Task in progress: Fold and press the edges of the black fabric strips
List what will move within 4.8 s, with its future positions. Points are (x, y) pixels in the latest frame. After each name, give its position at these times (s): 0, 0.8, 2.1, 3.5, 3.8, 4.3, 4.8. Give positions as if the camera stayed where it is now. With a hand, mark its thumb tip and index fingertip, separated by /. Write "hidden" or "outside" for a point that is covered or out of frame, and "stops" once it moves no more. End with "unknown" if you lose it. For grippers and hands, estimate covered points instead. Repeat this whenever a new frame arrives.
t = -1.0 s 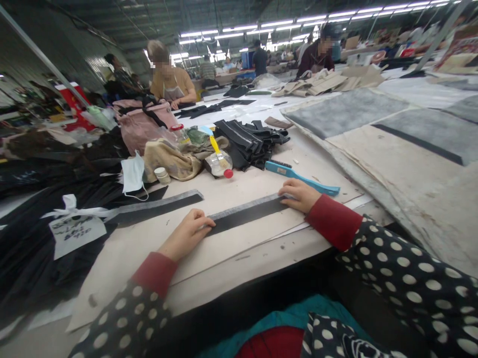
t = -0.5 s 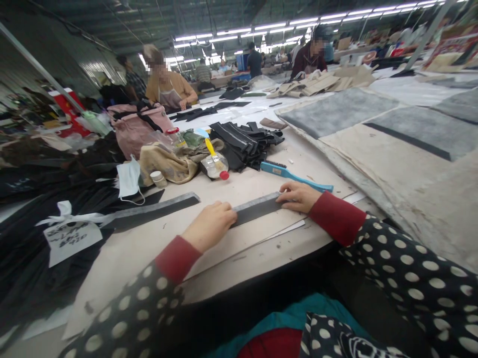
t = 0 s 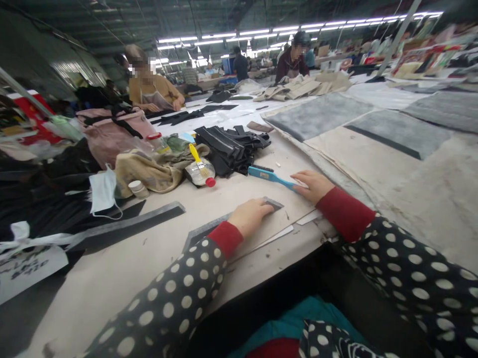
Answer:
blue long-handled brush: (279, 180) (279, 178) (279, 178) (279, 178) (279, 178) (279, 178) (281, 170)
left hand: (266, 213)/(274, 213) (271, 216)/(278, 213) (269, 214)/(276, 210) (263, 210)/(269, 207) (264, 210)/(270, 202) (263, 210)/(268, 205) (263, 211)/(269, 207)
right hand: (292, 186)/(286, 180) (277, 200)/(276, 203) (280, 208)/(274, 209) (276, 207)/(270, 206) (276, 207)/(271, 207) (280, 201)/(275, 199) (300, 180)/(299, 178)

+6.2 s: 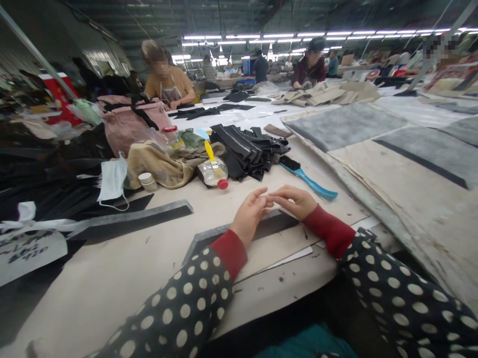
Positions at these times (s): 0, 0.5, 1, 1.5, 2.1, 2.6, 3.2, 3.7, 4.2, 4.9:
black fabric strip with grey edge: (226, 230) (230, 229) (230, 230) (230, 229) (230, 228) (230, 228) (228, 227) (255, 227) (253, 229) (244, 232)
left hand: (268, 200)/(268, 190) (275, 221)/(273, 210) (275, 221)/(273, 210) (274, 218)/(272, 211) (271, 214)/(271, 210) (266, 212)/(272, 211) (266, 218)/(274, 217) (250, 218)/(259, 215) (249, 222)/(258, 222) (235, 224)/(244, 224)
right hand: (276, 200)/(270, 199) (284, 197)/(289, 207) (281, 212)/(291, 220) (288, 216)/(294, 222) (282, 210)/(277, 207) (284, 210)/(273, 208) (283, 215)/(274, 215) (271, 216)/(268, 213) (262, 224)/(264, 224) (256, 224)/(249, 223)

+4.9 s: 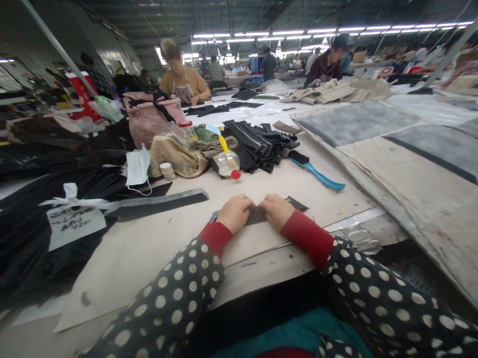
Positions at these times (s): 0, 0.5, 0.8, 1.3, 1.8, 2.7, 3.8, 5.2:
black fabric strip with grey edge: (256, 215) (247, 216) (246, 217) (238, 219) (235, 220) (242, 224) (257, 244) (246, 256)
left hand: (247, 209)/(255, 209) (235, 208)/(243, 206) (233, 211)/(243, 210) (227, 211)/(234, 207) (218, 215)/(229, 212) (216, 216)/(219, 203) (211, 202)/(216, 196) (218, 208)/(218, 208)
right hand: (266, 210)/(259, 209) (256, 210)/(258, 210) (257, 211)/(245, 207) (242, 214)/(246, 213) (244, 214)/(232, 212) (242, 220)/(231, 216) (229, 226)/(235, 222) (224, 200)/(226, 207)

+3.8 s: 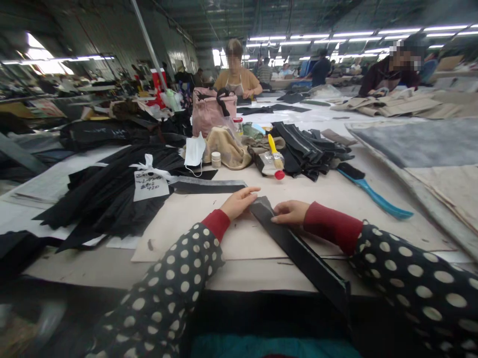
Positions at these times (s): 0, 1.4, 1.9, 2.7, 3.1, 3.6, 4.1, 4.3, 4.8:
black fabric strip with grey edge: (296, 246) (281, 254) (273, 254) stops
left hand: (257, 194)/(260, 190) (260, 202)/(260, 202) (258, 202)/(257, 203) (248, 199)/(250, 192) (254, 203)/(259, 205) (252, 205)/(255, 202) (248, 198)/(253, 196) stops
right hand: (271, 221)/(274, 219) (265, 196)/(266, 203) (267, 196)/(264, 198) (265, 215)/(254, 212) (264, 213)/(255, 212) (260, 201)/(260, 196) (262, 202)/(256, 199) stops

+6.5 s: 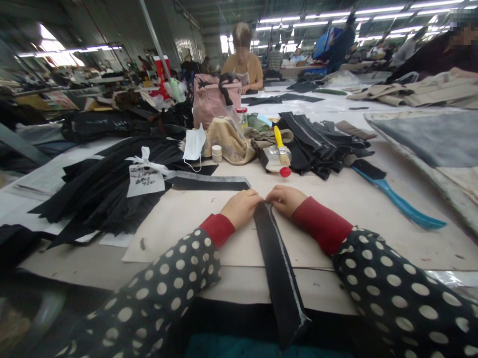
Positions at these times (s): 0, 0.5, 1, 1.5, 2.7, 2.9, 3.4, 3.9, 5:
black fabric strip with grey edge: (276, 261) (274, 261) (275, 260) (280, 262) (282, 254) (282, 254) (287, 254) (284, 247) (264, 220)
left hand: (257, 204)/(265, 204) (253, 201)/(264, 205) (262, 200)/(265, 200) (265, 198)/(264, 201) (263, 194)/(262, 198) (263, 194)/(262, 198) (267, 193)/(262, 200) (261, 186)/(258, 193) (239, 180)/(235, 184)
right hand: (274, 201)/(266, 203) (274, 203)/(267, 205) (266, 210)/(272, 208) (269, 199)/(271, 203) (263, 197)/(264, 203) (260, 197)/(265, 203) (264, 196)/(271, 206) (262, 198)/(268, 204) (264, 209)/(272, 214)

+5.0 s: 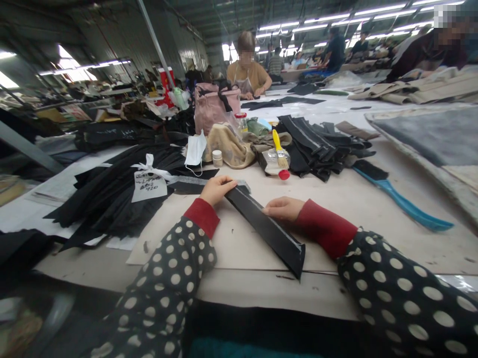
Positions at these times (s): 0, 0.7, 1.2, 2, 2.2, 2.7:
black fabric strip with grey edge: (263, 223) (264, 207) (264, 211) (263, 211) (271, 211) (275, 212)
left hand: (238, 183)/(235, 187) (258, 210)/(264, 197) (253, 204)/(263, 201) (259, 203)/(255, 208) (250, 188)/(251, 193) (254, 209)/(249, 204)
right hand: (261, 212)/(270, 217) (273, 212)/(264, 198) (277, 206)/(265, 202) (272, 211)/(274, 210) (299, 184)/(291, 181) (299, 197)/(298, 196)

